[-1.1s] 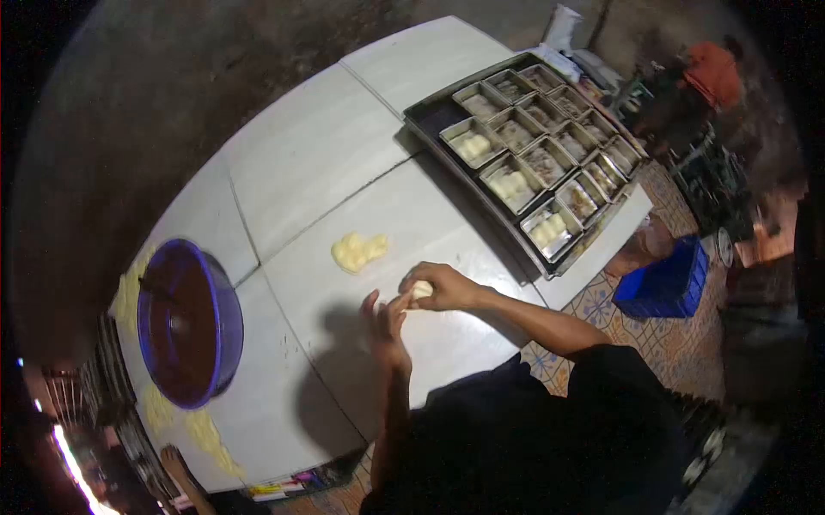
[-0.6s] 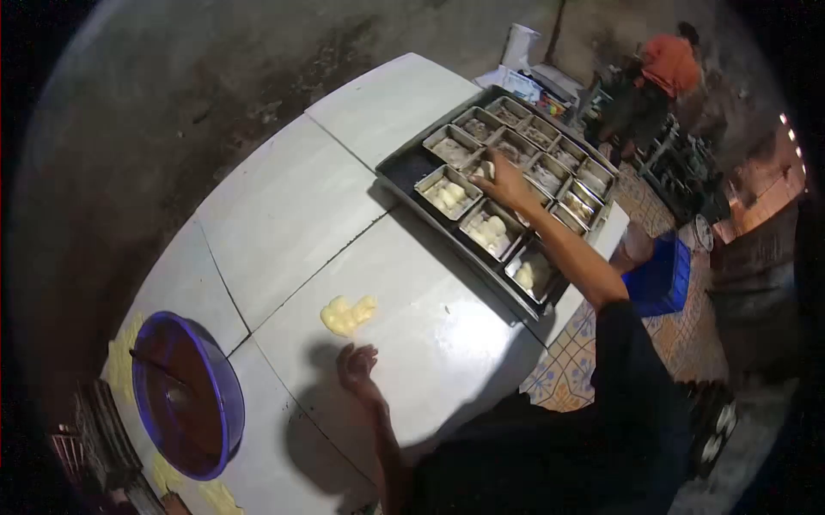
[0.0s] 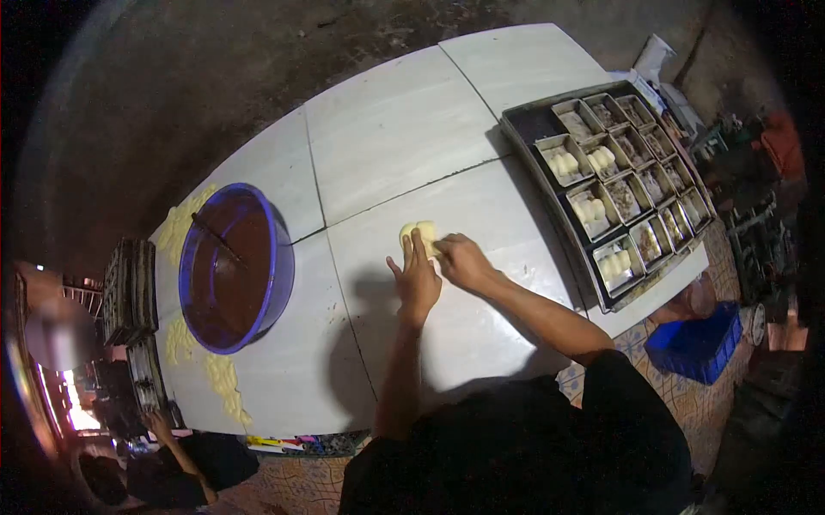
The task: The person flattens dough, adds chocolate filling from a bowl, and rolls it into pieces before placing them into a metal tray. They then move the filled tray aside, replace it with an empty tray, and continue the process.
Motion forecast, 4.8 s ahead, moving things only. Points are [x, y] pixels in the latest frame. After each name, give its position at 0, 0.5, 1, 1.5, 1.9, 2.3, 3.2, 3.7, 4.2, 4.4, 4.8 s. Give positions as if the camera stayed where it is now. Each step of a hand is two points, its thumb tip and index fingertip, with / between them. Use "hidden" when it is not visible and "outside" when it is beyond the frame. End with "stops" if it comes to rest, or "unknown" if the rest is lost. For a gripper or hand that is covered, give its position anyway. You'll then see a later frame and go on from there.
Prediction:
small pale dough piece: hidden [489, 299] [416, 294] [265, 257] [414, 302] [446, 329] [453, 303] stops
small pale dough piece: hidden hidden hidden hidden hidden hidden [419, 236] [485, 281] [386, 284] [258, 274] [337, 272]
left hand: [429, 264]/[413, 233] [488, 306]/[496, 297] [328, 323]/[381, 284] [237, 248]/[267, 256] [412, 322]/[399, 298] [438, 332]/[443, 326] [424, 255]/[396, 228] [474, 289]/[471, 273] [294, 324]/[357, 273] [223, 250]/[248, 253] [268, 272]/[328, 260]
right hand: [445, 257]/[438, 245] [503, 311]/[494, 299] [435, 336]/[413, 284] [410, 303]/[408, 266] [425, 321]/[419, 307] [451, 335]/[445, 326] [421, 237]/[420, 228] [480, 283]/[477, 266] [429, 345]/[411, 275] [419, 322]/[409, 263] [408, 288]/[396, 278]

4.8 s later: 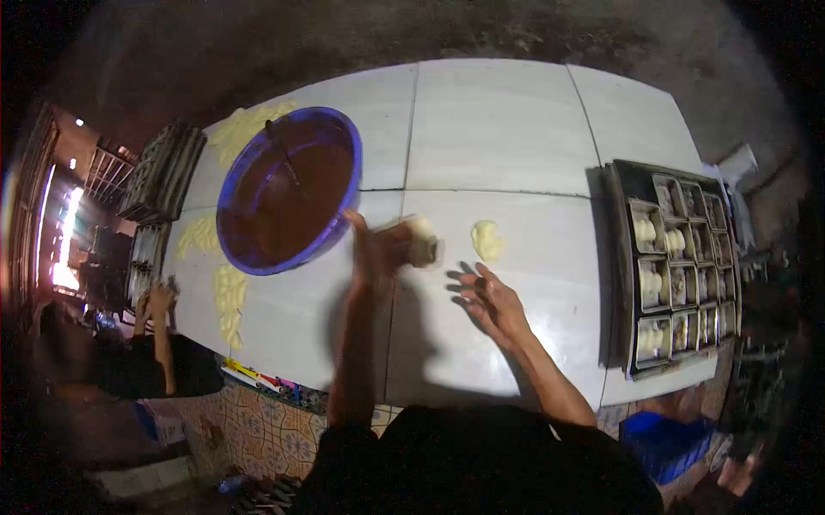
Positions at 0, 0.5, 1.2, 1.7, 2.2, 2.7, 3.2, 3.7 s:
small pale dough piece: [420, 241] [497, 325] [502, 300] [499, 301] hidden hidden hidden hidden
small pale dough piece: hidden hidden hidden hidden [549, 316] [484, 342] [327, 213] [456, 296]
left hand: [349, 211]/[414, 224] [488, 325]/[495, 318] [469, 314]/[463, 296] [471, 257]/[471, 219] [538, 317]/[535, 287] [431, 333]/[481, 322] [302, 172]/[331, 197] [440, 294]/[447, 279]
right hand: [485, 285]/[470, 270] [506, 324]/[504, 310] [501, 317]/[492, 297] [481, 260]/[484, 252] [561, 325]/[556, 307] [468, 356]/[475, 302] [495, 321]/[504, 266] [476, 302]/[467, 295]

